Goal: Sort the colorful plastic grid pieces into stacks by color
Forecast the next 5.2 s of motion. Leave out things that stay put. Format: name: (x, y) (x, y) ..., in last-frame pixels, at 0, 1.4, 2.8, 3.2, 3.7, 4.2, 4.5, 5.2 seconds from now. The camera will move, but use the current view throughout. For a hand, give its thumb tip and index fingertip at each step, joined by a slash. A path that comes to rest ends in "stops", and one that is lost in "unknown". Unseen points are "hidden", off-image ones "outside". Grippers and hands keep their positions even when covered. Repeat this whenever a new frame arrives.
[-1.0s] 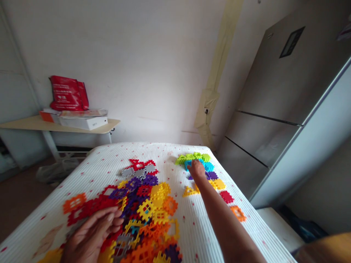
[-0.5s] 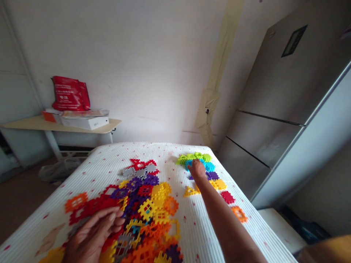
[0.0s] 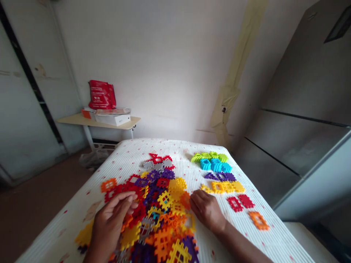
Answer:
blue square frame piece: hidden hidden (165, 216) (165, 216) (165, 216) (164, 205) (164, 204) (206, 213)
yellow window grid piece: (165, 200) (165, 200) (158, 213) (157, 216) (156, 228) hidden hidden hidden
solid yellow square piece: (86, 235) (99, 229) (92, 230) stops
left hand: (132, 197)/(132, 194) (111, 196)/(109, 196) (158, 218)/(157, 209) (157, 222)/(157, 214) (157, 217)/(156, 220) (154, 219)/(157, 218) (155, 218)/(159, 217) (141, 203)/(145, 204)
right hand: (193, 199)/(193, 206) (198, 200)/(196, 205) (196, 201)/(194, 204) (195, 204)/(192, 207) (174, 201)/(168, 205) (163, 207)/(167, 200) (171, 202)/(168, 195) (206, 202)/(198, 203)

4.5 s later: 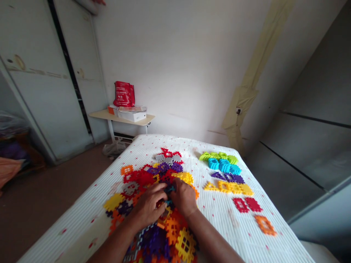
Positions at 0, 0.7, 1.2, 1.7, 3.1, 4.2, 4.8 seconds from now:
blue square frame piece: (172, 189) (209, 203) (210, 206) (210, 202) (212, 161) stops
left hand: (163, 202)/(167, 202) (153, 186)/(155, 187) (154, 186)/(154, 185) (155, 185)/(153, 183) (151, 185)/(152, 185) (121, 165)/(123, 164) (105, 200)/(110, 192)
right hand: (177, 191)/(175, 185) (210, 196)/(202, 196) (212, 214)/(215, 208) (212, 209)/(213, 199) (213, 163)/(216, 163) (202, 210)/(198, 212) (202, 211)/(198, 213)

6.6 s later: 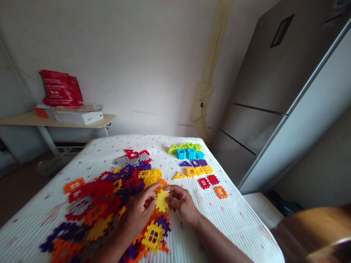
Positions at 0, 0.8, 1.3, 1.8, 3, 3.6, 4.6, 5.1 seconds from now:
solid yellow square piece: (162, 200) (153, 191) (167, 177) (210, 168) (206, 167) stops
solid purple square piece: hidden hidden hidden hidden (138, 187) (140, 187) (203, 155) (203, 160)
left hand: (153, 198)/(159, 184) (148, 194)/(144, 189) (144, 192)/(140, 183) (130, 181)/(129, 175) (134, 205)/(140, 203) (133, 188)/(135, 183) (132, 187)/(133, 184) (131, 187)/(132, 185)
right hand: (167, 198)/(165, 191) (146, 208)/(155, 185) (168, 186)/(173, 169) (210, 170)/(213, 166) (181, 175)/(176, 173) (156, 191)/(154, 181) (202, 157)/(204, 155) (205, 159)/(207, 159)

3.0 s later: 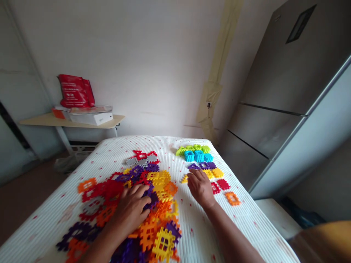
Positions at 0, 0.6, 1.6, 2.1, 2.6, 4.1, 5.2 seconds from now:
solid purple square piece: (148, 190) (151, 190) (213, 158) (212, 163) stops
purple grid piece: hidden hidden hidden hidden hidden (141, 195) (139, 182)
left hand: (144, 207)/(150, 205) (143, 191)/(144, 185) (142, 190)/(142, 186) (141, 190)/(141, 187) (142, 189)/(142, 187) (141, 196)/(141, 196) (138, 189)/(135, 190)
right hand: (190, 178)/(185, 176) (165, 195)/(163, 184) (211, 160)/(214, 158) (214, 162)/(216, 162) (212, 165)/(215, 164) (166, 193)/(163, 195) (142, 197)/(145, 175)

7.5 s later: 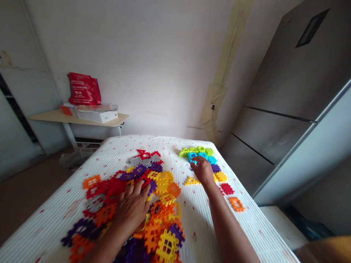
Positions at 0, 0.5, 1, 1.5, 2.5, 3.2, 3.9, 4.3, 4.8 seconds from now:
solid purple square piece: hidden (147, 191) (146, 192) (148, 188) (169, 175) (215, 166) stops
left hand: (145, 199)/(150, 186) (138, 194)/(146, 193) (136, 193)/(144, 187) (137, 193)/(145, 183) (138, 194)/(146, 182) (139, 193)/(146, 182) (139, 193)/(146, 182) (142, 195)/(150, 187) (139, 195)/(148, 193)
right hand: (193, 162)/(191, 160) (156, 189)/(157, 186) (143, 201)/(151, 189) (149, 198)/(155, 184) (171, 181)/(173, 174) (217, 168)/(219, 165) (217, 169)/(218, 166) (199, 166)/(198, 160) (155, 190)/(155, 185)

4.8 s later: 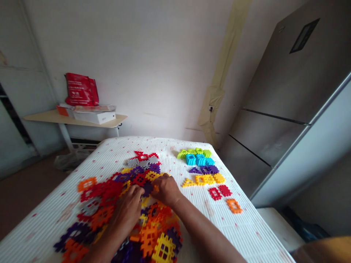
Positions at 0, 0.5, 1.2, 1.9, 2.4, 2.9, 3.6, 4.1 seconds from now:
solid purple square piece: (146, 189) (143, 193) (145, 191) (143, 194) (139, 193) (142, 191) (215, 166) (214, 168)
left hand: (136, 198)/(145, 195) (135, 198)/(145, 191) (138, 190)/(140, 180) (139, 191)/(142, 183) (138, 189)/(135, 190) (140, 189)/(136, 187) (143, 188)/(139, 184) (143, 189)/(139, 185)
right hand: (152, 193)/(153, 187) (143, 193)/(147, 187) (151, 198)/(143, 180) (151, 200)/(140, 185) (141, 205)/(143, 184) (141, 203)/(143, 185) (217, 169)/(217, 165) (216, 171)/(217, 167)

